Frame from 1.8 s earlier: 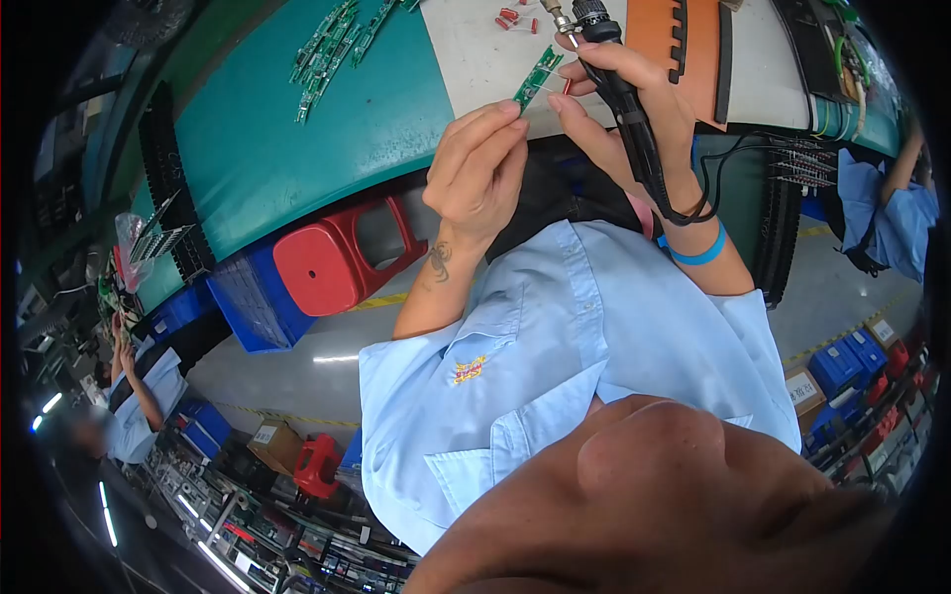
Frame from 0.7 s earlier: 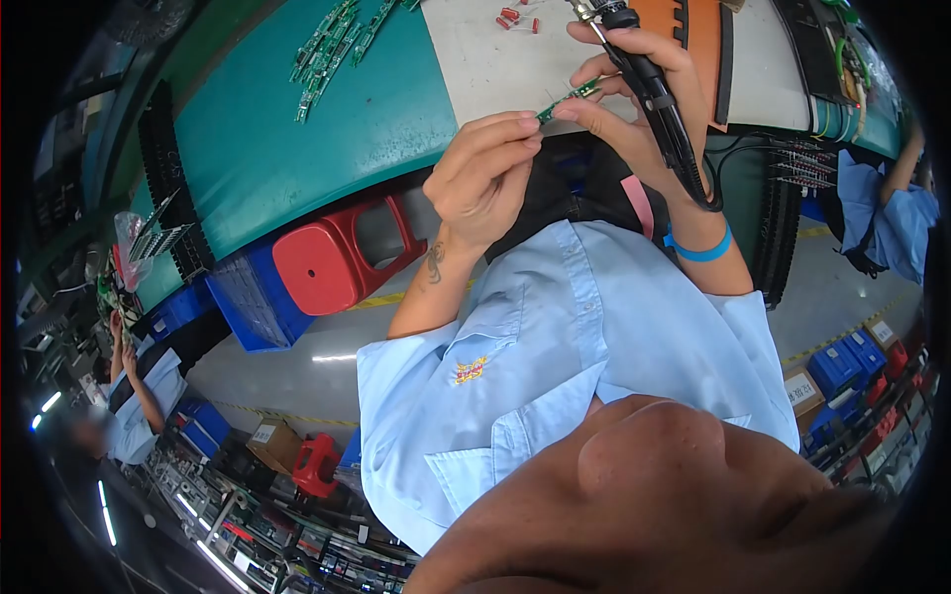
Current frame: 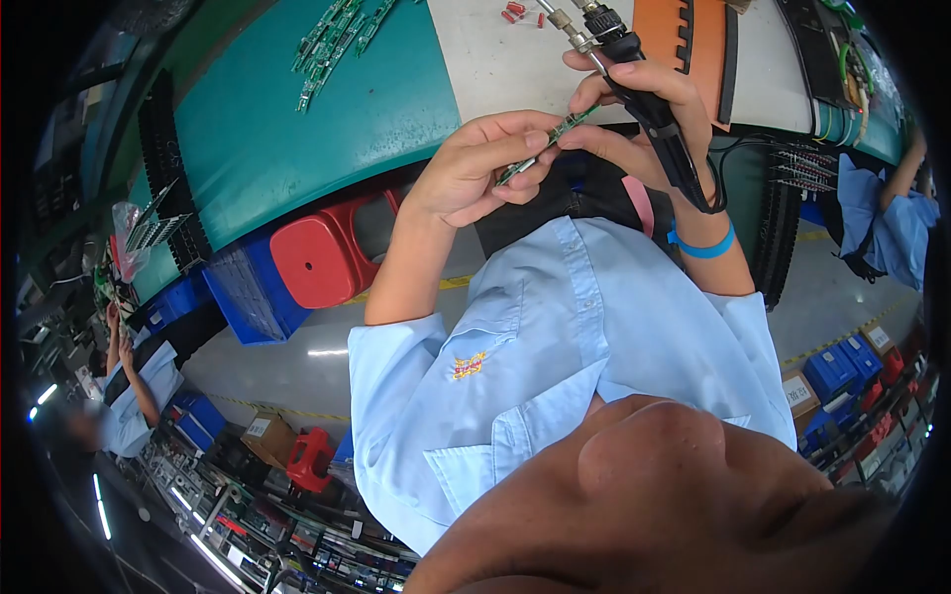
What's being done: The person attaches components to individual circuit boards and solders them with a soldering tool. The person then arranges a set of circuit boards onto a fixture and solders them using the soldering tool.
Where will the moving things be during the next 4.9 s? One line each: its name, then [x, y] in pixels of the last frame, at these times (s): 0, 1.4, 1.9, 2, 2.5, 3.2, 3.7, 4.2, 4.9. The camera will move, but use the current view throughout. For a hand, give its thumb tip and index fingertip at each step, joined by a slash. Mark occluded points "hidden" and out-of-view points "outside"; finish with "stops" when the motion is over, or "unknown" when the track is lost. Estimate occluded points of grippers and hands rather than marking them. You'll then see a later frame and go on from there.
black soldering gun: [633, 83] [629, 162] [633, 153] [634, 152] [620, 147] [739, 31] [594, 44] [561, 28] [577, 36]
narrow green circuit board: [547, 144] [501, 83] [496, 83] [494, 82] [487, 84] [445, 88] [451, 69] hidden hidden
left hand: [531, 136]/[561, 132] [503, 90]/[505, 67] [497, 91]/[503, 64] [495, 90]/[499, 61] [490, 94]/[492, 67] [443, 95]/[452, 74] [456, 80]/[449, 55] outside [374, 31]/[364, 13]
right hand: [569, 141]/[602, 74] [615, 185]/[603, 156] unknown

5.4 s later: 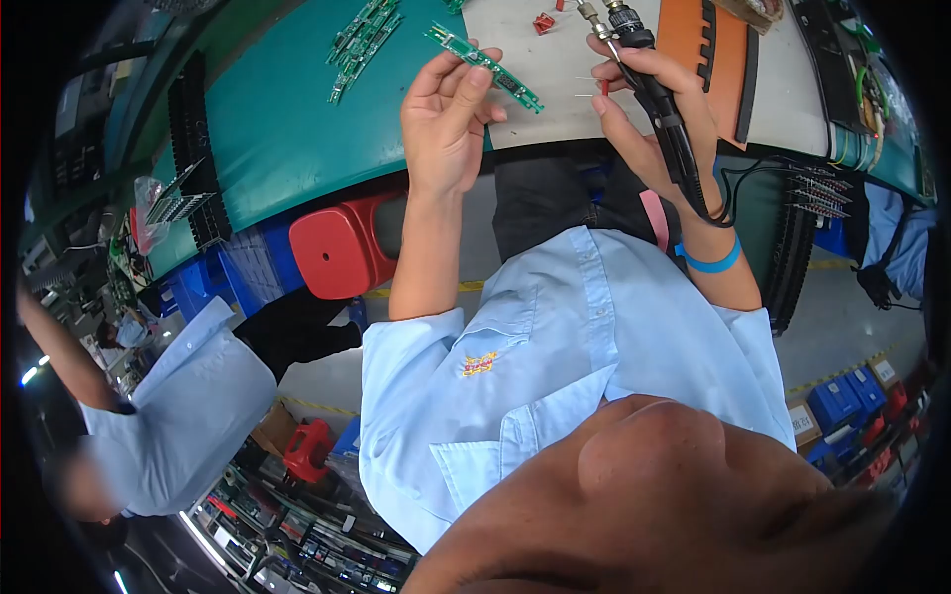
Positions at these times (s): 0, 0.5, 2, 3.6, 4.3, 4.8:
black soldering gun: [646, 77] [644, 81] [639, 85] [641, 176] [656, 164] [663, 163]
narrow green circuit board: [484, 67] [525, 88] [556, 136] [521, 93] stops
small red capacitor: [605, 88] [597, 85] [598, 120] hidden hidden hidden
left hand: [475, 74]/[462, 46] [516, 96]/[514, 68] [546, 127]/[578, 116] [523, 101]/[532, 74] stops
right hand: [600, 101]/[617, 52] [593, 103]/[617, 53] [587, 138]/[619, 62] [634, 199]/[621, 167] [643, 194]/[637, 158] [649, 191]/[645, 157]

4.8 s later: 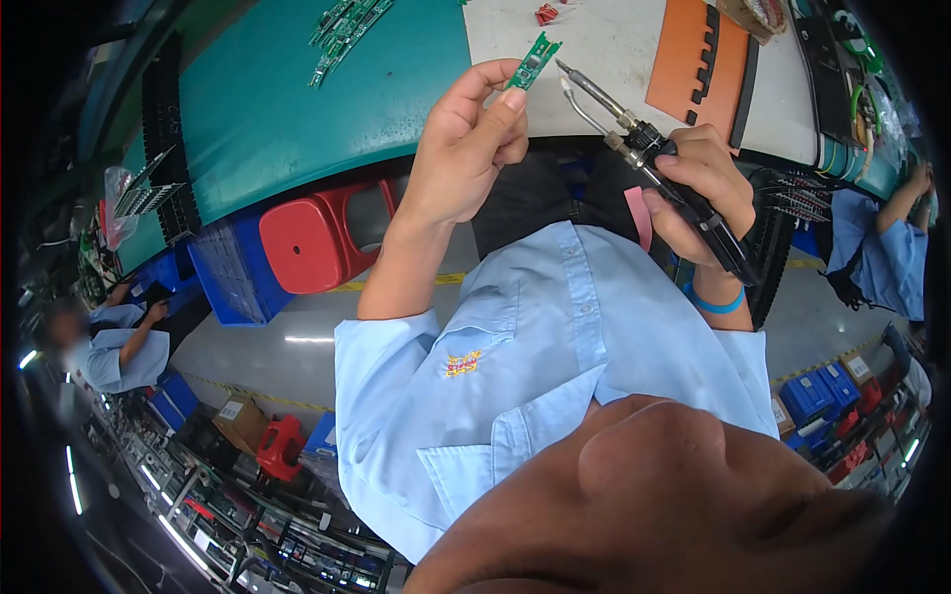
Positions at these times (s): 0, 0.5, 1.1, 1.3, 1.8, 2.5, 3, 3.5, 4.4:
black soldering gun: [664, 168] [799, 81] [571, 9] [593, 8] [629, 41] [631, 55] [656, 60] [668, 78] [650, 90]
narrow green circuit board: [519, 86] [484, 30] hidden hidden hidden hidden hidden hidden hidden
narrow green circuit board: hidden hidden hidden hidden hidden [330, 20] [388, 33] [467, 56] [530, 89]
small red capacitor: hidden hidden hidden hidden [599, 74] [608, 69] [623, 65] [613, 73] [591, 83]
left hand: [519, 101]/[532, 69] [493, 43]/[488, 21] [384, 1]/outside [359, 31]/[341, 17] [374, 30]/[352, 15] [327, 37]/[317, 26] [397, 45]/[395, 11] [503, 67]/[481, 42] [554, 91]/[532, 72]
right hand: [647, 195]/[648, 161] [775, 75]/[792, 57] [559, 15]/outside [566, 16]/outside [608, 70]/[604, 29] [604, 79]/[607, 42] [618, 76]/[634, 42] [604, 86]/[645, 47] [575, 100]/[623, 53]

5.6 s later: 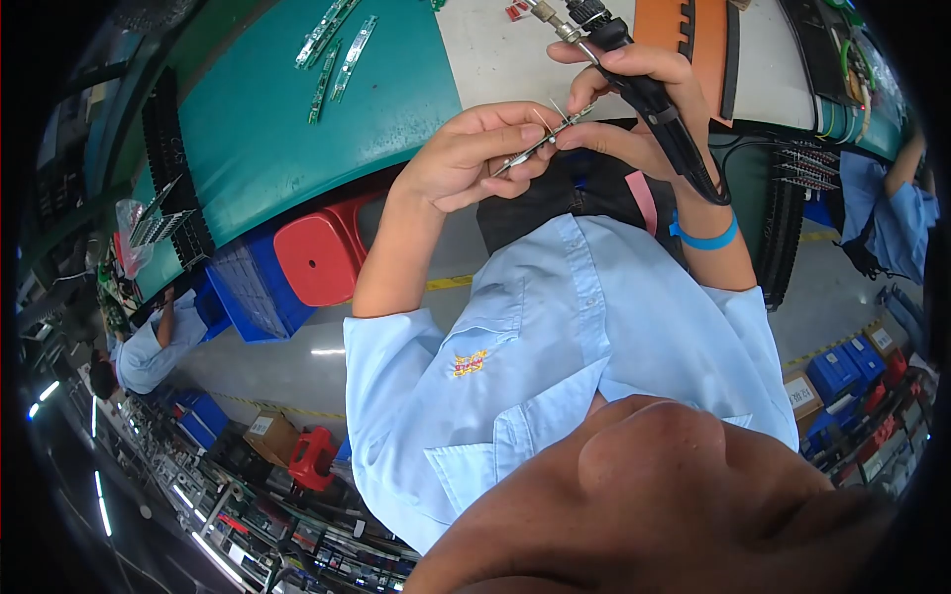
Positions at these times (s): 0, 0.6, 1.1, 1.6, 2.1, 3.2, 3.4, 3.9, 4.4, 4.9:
black soldering gun: [635, 82] [682, 83] [630, 158] [638, 154] [646, 150] [788, 60] [781, 52] [518, 9] [611, 20] [599, 29]
narrow green circuit board: [542, 141] [516, 91] [501, 80] [500, 81] [502, 82] [463, 64] outside hidden hidden hidden
narrow green circuit board: [352, 58] [352, 58] [352, 58] [352, 58] [352, 58] [352, 58] [352, 58] [352, 58] [350, 55] [374, 68]
left hand: [530, 132]/[560, 127] [524, 106]/[532, 72] [507, 92]/[510, 57] [508, 93]/[507, 58] [511, 93]/[508, 57] [472, 68]/[462, 38] [438, 23]/[426, 1] [359, 32]/[336, 14] [352, 59]/[340, 44] [377, 56]/[362, 56]
right hand: [568, 141]/[602, 65] [627, 117]/[652, 65] [621, 183]/[612, 153] unknown

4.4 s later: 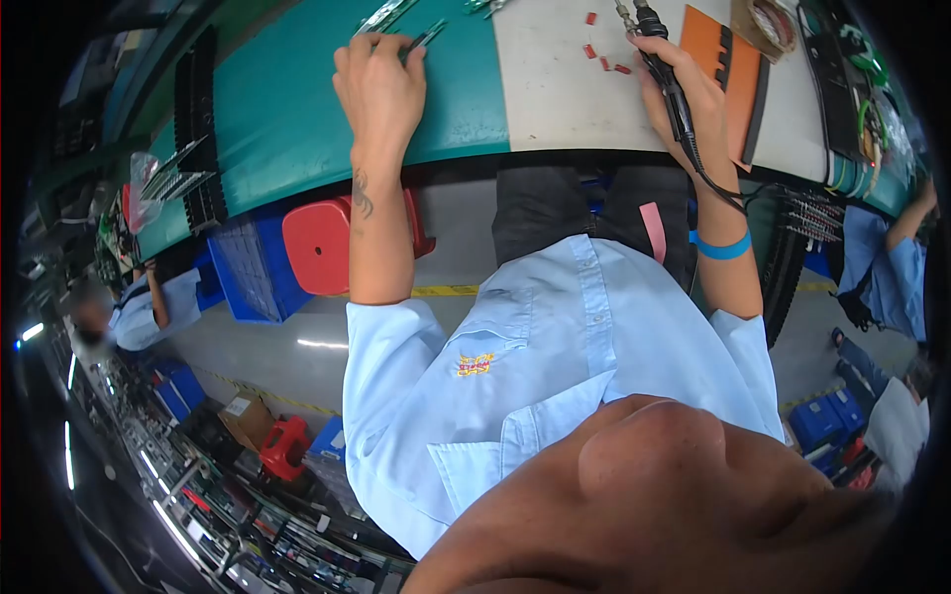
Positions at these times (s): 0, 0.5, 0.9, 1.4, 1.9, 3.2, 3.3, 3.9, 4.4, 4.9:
black soldering gun: [658, 59] [648, 66] [652, 58] [644, 46] [622, 58] [658, 91] [653, 94] [652, 98] [654, 99] [658, 102]
narrow green circuit board: [413, 46] [460, 58] [505, 70] [539, 76] [487, 49] [592, 90] [595, 93] [606, 99] [613, 103] [615, 111]
small red capacitor: [623, 68] [623, 68] [623, 68] [625, 52] hidden [615, 88] [609, 89] [610, 92] [615, 94] [604, 97]
left hand: [408, 51]/[399, 34] [445, 52]/[427, 49] [488, 77]/[477, 64] [525, 85]/[516, 68] [484, 72]/[472, 66] [554, 95]/[570, 77] [552, 97]/[570, 78] [557, 105]/[572, 85] [563, 107]/[578, 89] [575, 115]/[590, 96]
right hand: [637, 80]/[633, 45] [626, 73]/[623, 36] [637, 72]/[629, 32] [639, 70]/[626, 23] [610, 74]/[592, 34] [612, 102]/[637, 62] [609, 103]/[630, 66] [610, 109]/[625, 78] [617, 110]/[632, 81] [617, 114]/[638, 80]

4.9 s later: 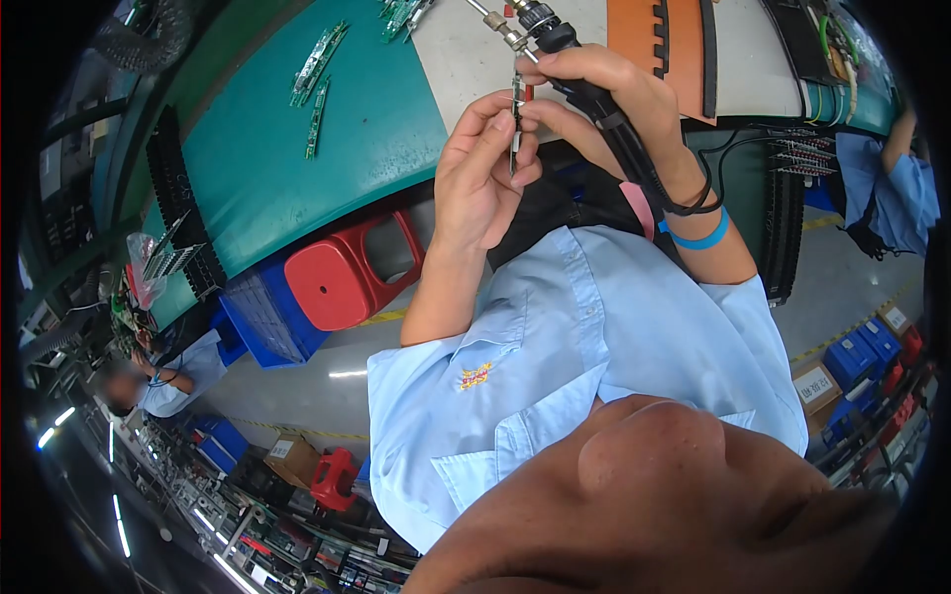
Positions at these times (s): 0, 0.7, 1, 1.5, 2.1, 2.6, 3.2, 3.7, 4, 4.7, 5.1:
black soldering gun: [576, 85] [580, 106] [607, 91] [636, 148] [617, 152] [620, 153] [611, 164] [641, 139] [750, 33] [555, 22] [561, 69]
narrow green circuit board: [516, 116] [510, 114] [489, 105] [473, 98] [482, 102] [481, 103] [479, 100] [469, 100] [437, 91] hidden hidden
small red capacitor: [528, 94] [501, 95] [491, 96] hidden hidden hidden hidden hidden hidden hidden hidden
small red capacitor: hidden hidden hidden [551, 41] [551, 41] [551, 41] [551, 41] [551, 41] [551, 41] [539, 38] [543, 81]
left hand: [502, 121]/[515, 95] [504, 119]/[514, 85] [481, 121]/[500, 89] [478, 104]/[476, 70] [489, 114]/[484, 79] [488, 111]/[481, 82] [485, 112]/[480, 79] [474, 114]/[466, 83] [442, 93]/[433, 72] [433, 91]/[404, 66] [330, 120]/[300, 109]
right hand: [541, 108]/[543, 70] [540, 120]/[538, 83] [563, 107]/[571, 74] [618, 174]/[610, 137] [609, 180]/[595, 146] [608, 181]/[593, 149] [604, 192]/[588, 160] [624, 163]/[616, 128] [721, 26]/[734, 3] [533, 48]/[514, 16] [553, 87]/[532, 60]

